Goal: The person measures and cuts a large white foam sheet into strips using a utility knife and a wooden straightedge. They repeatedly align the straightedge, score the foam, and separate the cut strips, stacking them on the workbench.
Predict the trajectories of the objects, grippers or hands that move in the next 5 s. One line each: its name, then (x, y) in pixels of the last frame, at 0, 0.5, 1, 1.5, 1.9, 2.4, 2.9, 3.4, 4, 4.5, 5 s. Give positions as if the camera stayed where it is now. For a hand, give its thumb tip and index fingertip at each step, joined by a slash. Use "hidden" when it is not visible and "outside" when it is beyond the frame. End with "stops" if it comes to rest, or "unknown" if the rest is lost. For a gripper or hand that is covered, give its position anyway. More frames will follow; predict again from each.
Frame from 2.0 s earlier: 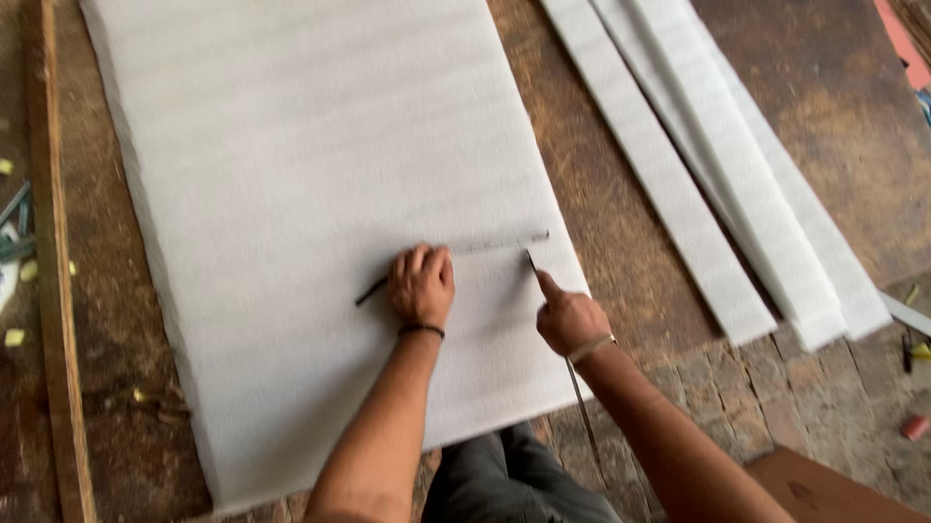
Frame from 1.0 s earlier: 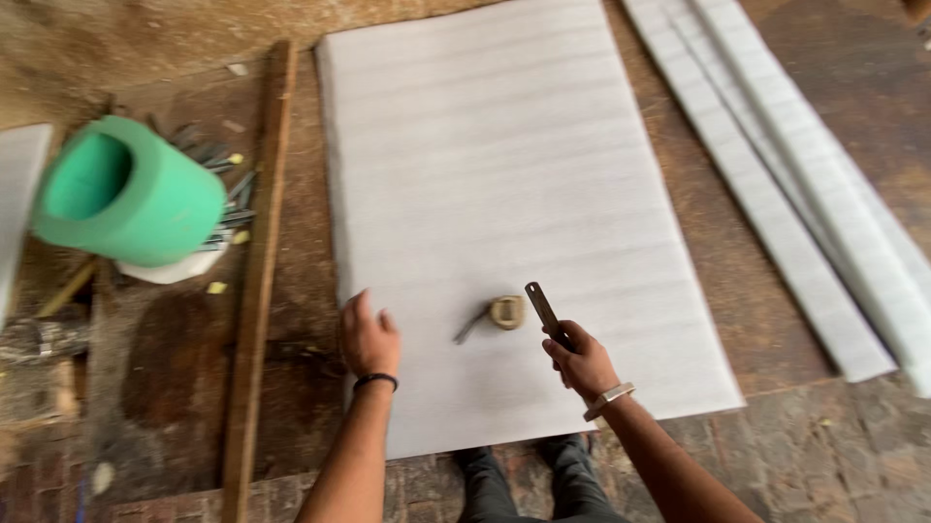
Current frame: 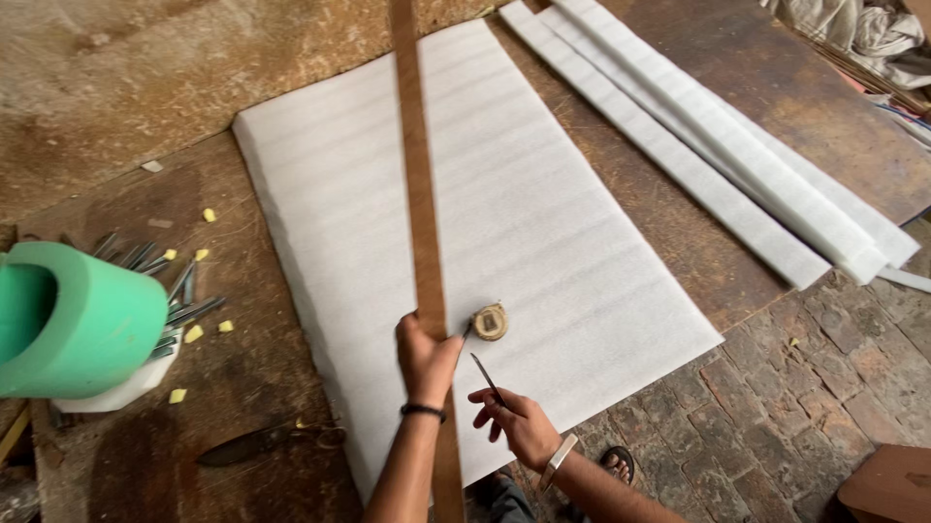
long flat metal blade: (498, 397) (695, 380) (678, 372) (655, 328) (650, 321) (652, 317) (658, 332) (657, 332) (657, 340) (657, 338) (628, 298)
wooden straightedge: (428, 269) (608, 244) (582, 242) (548, 216) (543, 214) (547, 223) (552, 233) (553, 231) (553, 232) (553, 230) (538, 234)
left hand: (455, 334)/(426, 318) (602, 274)/(570, 264) (589, 320)/(557, 290) (572, 217)/(541, 188) (566, 212)/(538, 188) (563, 206)/(536, 183) (563, 207)/(534, 185) (561, 205)/(532, 184) (562, 204)/(533, 182) (564, 203)/(534, 181) (557, 207)/(532, 182)
right hand: (490, 397)/(473, 404) (693, 380)/(690, 369) (665, 358)/(662, 337) (609, 318)/(623, 293) (603, 306)/(618, 286) (613, 315)/(621, 281) (621, 324)/(629, 294) (619, 326)/(629, 293) (617, 338)/(628, 291) (618, 339)/(628, 291) (618, 304)/(625, 273)

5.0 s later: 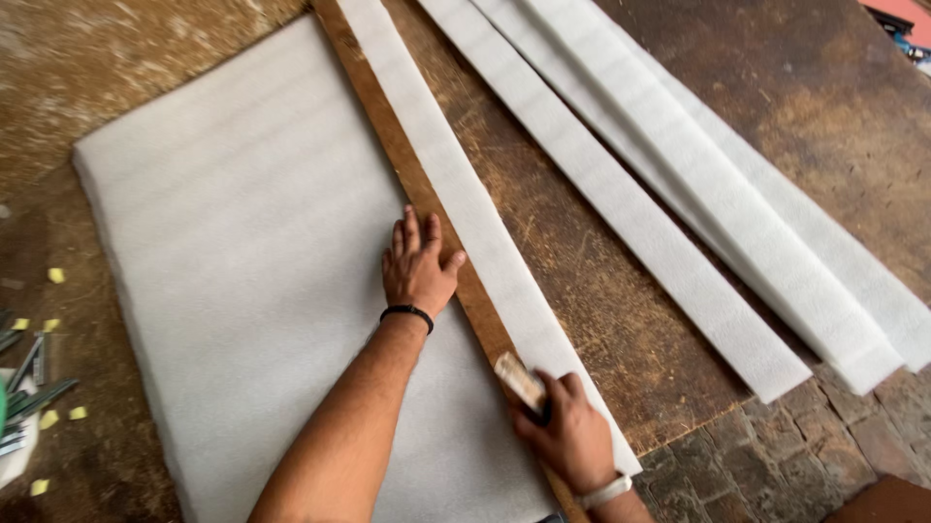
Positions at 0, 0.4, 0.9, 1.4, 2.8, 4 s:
long flat metal blade: (535, 400) (519, 325) (467, 214) (384, 65) (448, 192) (621, 511)
wooden straightedge: (458, 269) (461, 259) (441, 219) (415, 180) (436, 208) (518, 366)
left hand: (461, 253)/(430, 214) (467, 263)/(424, 186) (457, 264)/(411, 177) (450, 267)/(412, 178) (448, 235)/(413, 155) (509, 359)/(474, 275)
right hand: (518, 411)/(540, 357) (509, 357)/(529, 334) (476, 239)/(475, 207) (401, 94)/(392, 65) (462, 233)/(453, 188) outside/(623, 511)

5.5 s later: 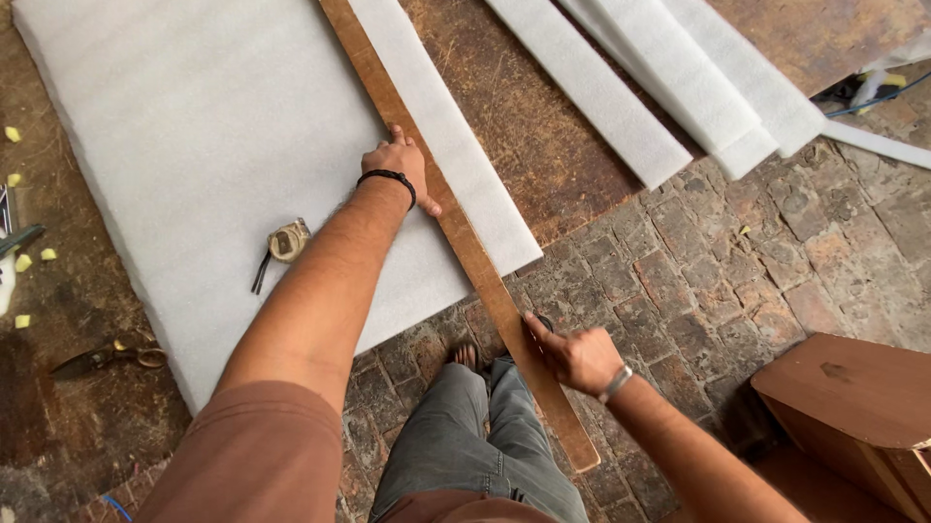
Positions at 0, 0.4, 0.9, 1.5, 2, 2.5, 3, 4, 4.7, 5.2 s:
tape measure: (288, 241) (288, 241) (288, 241) (288, 241) (288, 241) (288, 241) (319, 219) (380, 176) stops
long flat metal blade: (527, 320) (542, 327) (536, 276) (408, 119) (379, 34) (464, 204) (461, 175) (615, 26) outside (587, 24)
wooden straightedge: (448, 218) (453, 210) (445, 207) (411, 153) (393, 122) (417, 142) (429, 117) (457, 104) stops
white foam strip: hidden hidden (421, 81) (379, 27) (431, 32) (446, 35) stops
stacked pair of white foam strips: (669, 65) (669, 65) (669, 65) (669, 65) (669, 65) (669, 65) (669, 65) outside outside outside
left hand: (439, 215)/(407, 138) (436, 206)/(409, 135) (437, 216)/(409, 143) (435, 232)/(407, 147) (439, 241)/(414, 166) (444, 228)/(427, 164) (342, 233)/(318, 197) (407, 194)/(389, 160) stops
right hand: (547, 351)/(528, 313) (563, 366)/(547, 327) (557, 308)/(548, 269) (431, 140)/(421, 108) (392, 72)/(399, 43) (450, 233)/(478, 212) (474, 226)/(497, 194) (611, 69)/(642, 40) (647, 35)/outside (587, 61)/(631, 14)

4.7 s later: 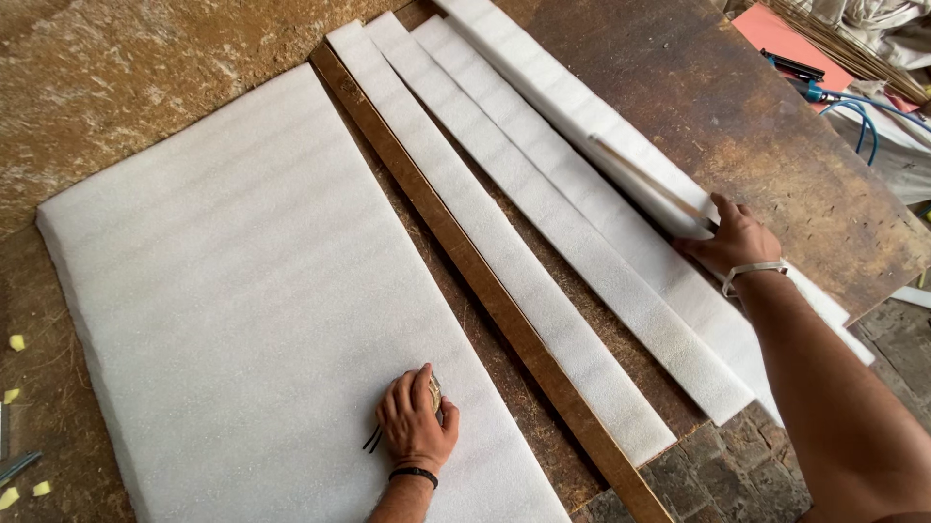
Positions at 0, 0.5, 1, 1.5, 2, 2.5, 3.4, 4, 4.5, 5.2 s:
tape measure: (429, 392) (427, 391) (422, 396) (418, 399) (418, 397) (418, 401) (418, 441) (356, 446) (324, 437) (331, 439)
long flat metal blade: (681, 203) (614, 229) (610, 197) (598, 215) (540, 228) (539, 239) (473, 363) (445, 359) (481, 332) (516, 410)
white foam strip: (550, 221) (550, 221) (550, 221) (550, 221) (550, 221) (500, 201) (591, 224) stops
white foam strip: (589, 203) (589, 203) (604, 197) (579, 229) (542, 227) (550, 214) (628, 241) stops
stacked pair of white foam strips: (655, 182) (691, 206) stops
left hand: (443, 399)/(426, 364) (440, 397)/(424, 363) (437, 399)/(420, 365) (436, 400)/(418, 366) (437, 401)/(420, 368) (438, 403)/(420, 368) (433, 444)/(424, 389) (395, 436)/(373, 398) (353, 427)/(349, 426) (360, 426)/(359, 422)
right hand: (674, 246)/(713, 199) (619, 265)/(654, 224) (631, 224)/(643, 205) (608, 230)/(606, 221) (555, 262)/(571, 237) (547, 275)/(586, 225) (452, 429)/(455, 420) (430, 388)/(429, 392) (466, 360)/(484, 354) (511, 411)/(507, 415)

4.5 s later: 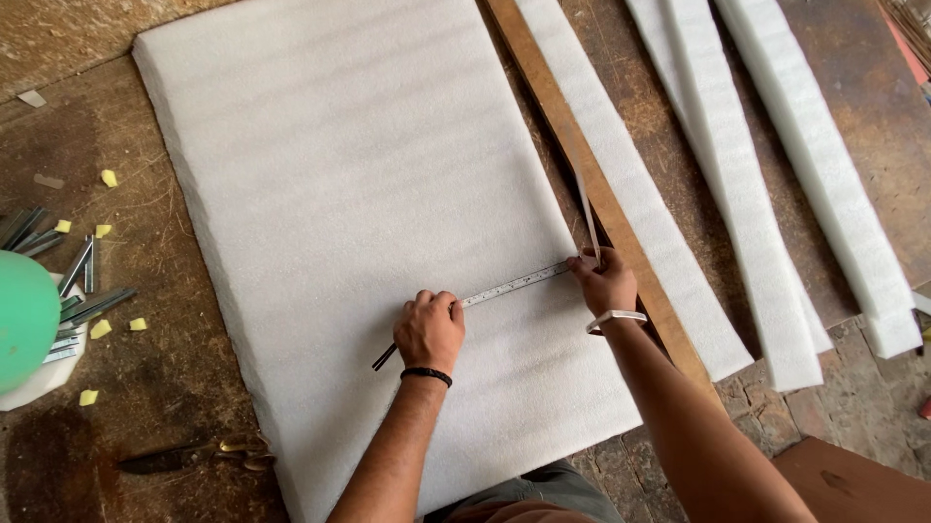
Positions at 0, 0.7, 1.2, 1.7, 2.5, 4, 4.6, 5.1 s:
tape measure: (442, 308) (448, 309) (448, 311) (444, 311) (442, 306) (443, 240) (409, 123) (406, 122)
long flat metal blade: (592, 240) (625, 314) (591, 375) (584, 373) (573, 361) (577, 344) (566, 333) (535, 195)
left hand: (458, 305)/(451, 304) (461, 306)/(458, 303) (456, 304)/(455, 301) (455, 305)/(454, 300) (456, 304)/(456, 299) (463, 234)/(458, 238) (426, 123)/(419, 129) (427, 121)/(421, 121)
right hand: (574, 263)/(586, 261) (625, 313)/(610, 318) (579, 361)/(588, 340) (568, 343)/(566, 306) (574, 344)/(568, 306) (565, 298)/(560, 310) (557, 306)/(570, 288) (511, 150)/(509, 122)

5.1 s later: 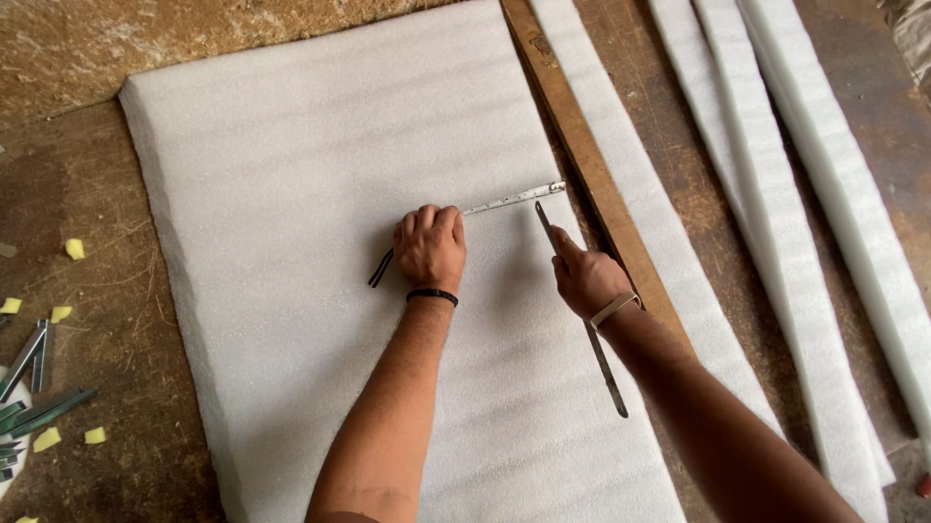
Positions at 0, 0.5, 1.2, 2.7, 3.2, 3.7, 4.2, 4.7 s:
tape measure: (439, 221) (435, 215) (432, 214) (431, 476) stops
long flat metal blade: (580, 308) (564, 299) (558, 297) (605, 496) outside (686, 468) (648, 456) (608, 505)
wooden straightedge: (618, 225) (618, 225) (618, 225) (618, 225) (618, 225) (646, 356) (606, 350) (545, 367)
left hand: (458, 215)/(451, 214) (459, 214)/(452, 212) (456, 218)/(450, 215) (558, 456)/(531, 401) (567, 475)/(530, 410) (562, 471)/(529, 412) (555, 478)/(527, 429) (517, 462)/(519, 436)
right hand: (554, 257)/(552, 225) (542, 249)/(537, 219) (550, 251)/(539, 225) (583, 442)/(572, 408) (582, 454)/(570, 419) (654, 450)/(686, 422) (614, 463)/(648, 430) (574, 513)/(608, 476)

